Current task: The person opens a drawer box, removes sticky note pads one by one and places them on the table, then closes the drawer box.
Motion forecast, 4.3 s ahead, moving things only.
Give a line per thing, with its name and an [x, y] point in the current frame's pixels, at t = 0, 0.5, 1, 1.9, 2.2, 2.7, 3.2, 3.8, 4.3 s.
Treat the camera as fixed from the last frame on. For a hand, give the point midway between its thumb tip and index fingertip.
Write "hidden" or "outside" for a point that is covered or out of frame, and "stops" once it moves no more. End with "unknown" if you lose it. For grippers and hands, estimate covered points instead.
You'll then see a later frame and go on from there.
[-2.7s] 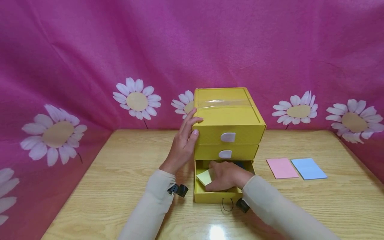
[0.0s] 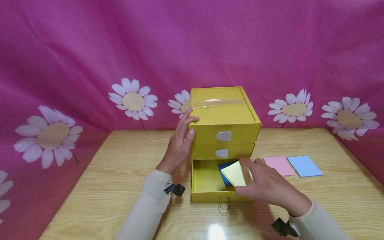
pale yellow sticky note pad: [236, 175] [250, 175] [261, 175] [276, 175] [279, 175] [285, 175] [287, 178] [289, 183] [291, 188]
right hand: [238, 170] [250, 170] [260, 170] [276, 172] [279, 171] [284, 172] [286, 173] [289, 180] [290, 186]

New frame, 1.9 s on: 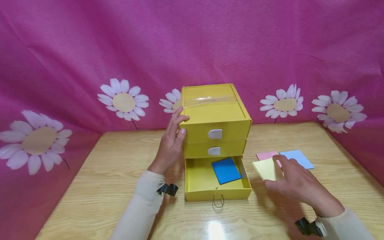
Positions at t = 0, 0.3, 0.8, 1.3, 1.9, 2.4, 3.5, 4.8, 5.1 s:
pale yellow sticky note pad: [268, 171] [271, 170] [277, 170] [279, 173] [281, 178] [283, 183] stops
right hand: [268, 168] [271, 167] [276, 167] [277, 169] [281, 175] [282, 181] stops

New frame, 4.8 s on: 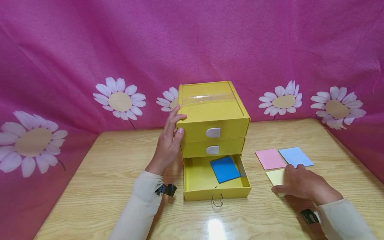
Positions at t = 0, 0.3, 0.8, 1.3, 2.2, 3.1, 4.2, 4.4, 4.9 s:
right hand: [280, 180] [280, 179] [280, 177] [281, 176] [278, 169] [267, 171] [256, 171] [253, 171] [241, 173]

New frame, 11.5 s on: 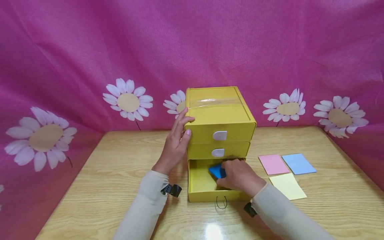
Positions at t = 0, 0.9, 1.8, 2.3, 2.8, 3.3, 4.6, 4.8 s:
dark blue sticky note pad: [223, 171] [223, 171] [227, 171] [232, 172] [238, 172] [249, 172] [273, 174] [276, 175]
right hand: [224, 176] [225, 174] [229, 170] [234, 171] [240, 171] [249, 171] [272, 174] [276, 175]

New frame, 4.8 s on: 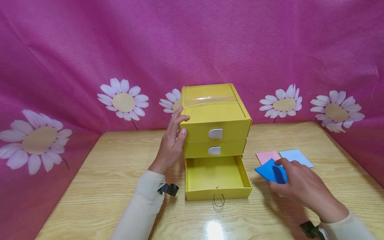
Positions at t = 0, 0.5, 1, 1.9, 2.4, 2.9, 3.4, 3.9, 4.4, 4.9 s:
dark blue sticky note pad: [272, 172] [283, 171] [292, 172] [305, 173] [311, 176] [310, 179] stops
right hand: [272, 171] [283, 171] [291, 171] [303, 171] [307, 176] [305, 179] stops

